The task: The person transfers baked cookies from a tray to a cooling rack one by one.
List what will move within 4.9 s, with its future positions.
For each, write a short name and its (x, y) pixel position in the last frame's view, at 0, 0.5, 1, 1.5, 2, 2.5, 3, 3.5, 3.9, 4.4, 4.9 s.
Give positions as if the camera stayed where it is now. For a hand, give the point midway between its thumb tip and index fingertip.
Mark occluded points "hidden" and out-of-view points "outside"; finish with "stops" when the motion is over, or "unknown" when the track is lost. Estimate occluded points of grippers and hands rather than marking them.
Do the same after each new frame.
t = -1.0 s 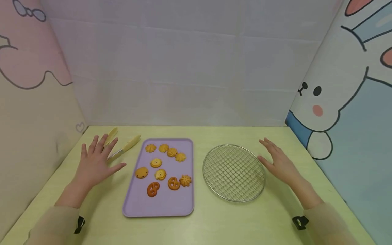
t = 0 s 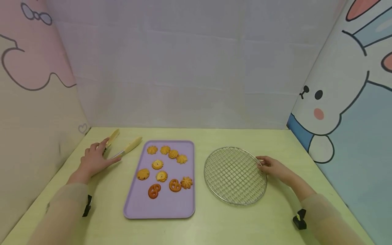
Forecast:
yellow kitchen tongs: (113, 152) (113, 152) (114, 151) (112, 150) (112, 150) (113, 149) (114, 148) (119, 154) (127, 162) (138, 173) (149, 178)
left hand: (114, 147) (111, 149) (113, 151) (111, 150) (111, 149) (114, 147) (114, 148) (122, 152) (132, 163) (145, 173) (154, 180)

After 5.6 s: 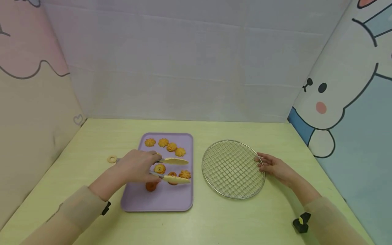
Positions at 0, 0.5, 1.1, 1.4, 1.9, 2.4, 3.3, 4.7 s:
yellow kitchen tongs: (154, 168) (155, 170) (155, 171) (156, 169) (165, 162) (175, 152) (198, 146) (204, 145)
flower-shaped swirl cookie: (185, 175) (185, 175) (185, 175) (187, 170) (198, 161) (207, 147) (226, 146) (226, 147)
left hand: (160, 170) (159, 173) (158, 174) (160, 171) (169, 164) (179, 152) (202, 148) (206, 146)

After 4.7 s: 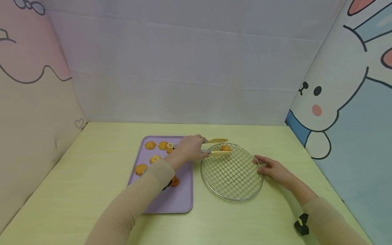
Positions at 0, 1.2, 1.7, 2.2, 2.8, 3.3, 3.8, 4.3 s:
yellow kitchen tongs: (203, 147) (188, 146) (178, 150) (163, 157) (146, 171) (138, 177) (141, 179) (141, 178)
left hand: (206, 148) (192, 147) (184, 150) (168, 159) (152, 174) (145, 180) stops

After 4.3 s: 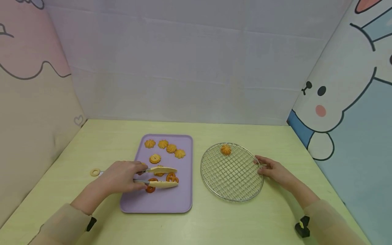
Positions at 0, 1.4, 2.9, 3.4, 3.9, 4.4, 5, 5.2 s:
yellow kitchen tongs: (140, 177) (158, 161) (184, 155) (187, 152) (191, 150) (193, 150) (189, 147) (187, 147)
golden pretzel-shaped cookie: (173, 179) (190, 162) (211, 157) (211, 155) (212, 152) stops
left hand: (145, 179) (163, 164) (187, 157) (189, 155) (192, 153) (194, 151) (192, 150) (190, 150)

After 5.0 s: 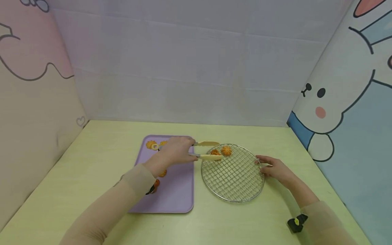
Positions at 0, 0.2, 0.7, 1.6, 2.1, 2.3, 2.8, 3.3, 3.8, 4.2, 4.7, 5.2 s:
yellow kitchen tongs: (192, 150) (190, 150) (179, 148) (150, 153) (134, 159) (130, 161) (123, 169) (119, 176) (120, 178) (120, 178) (121, 176) (125, 168)
dark brown pretzel-shaped cookie: (156, 185) (156, 185) (156, 185) (156, 185) (156, 185) (156, 185) (156, 185) (156, 185) (156, 185) (154, 184) (156, 182) (161, 172)
left hand: (195, 152) (193, 153) (184, 150) (155, 156) (142, 162) (138, 164) (130, 172) (126, 179) (126, 181) (126, 181) (127, 179) (131, 171)

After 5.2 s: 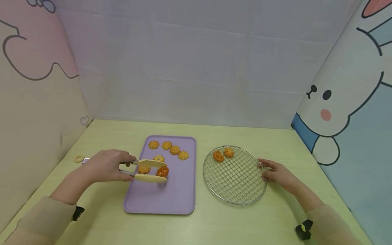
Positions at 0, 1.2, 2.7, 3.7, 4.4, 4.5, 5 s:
yellow kitchen tongs: (127, 168) (153, 152) (188, 159) (189, 156) (183, 149) (181, 148) (170, 148)
dark brown pretzel-shaped cookie: (162, 173) (189, 154) (214, 165) stops
left hand: (132, 171) (159, 154) (191, 160) (192, 158) (188, 151) (186, 151) (176, 151)

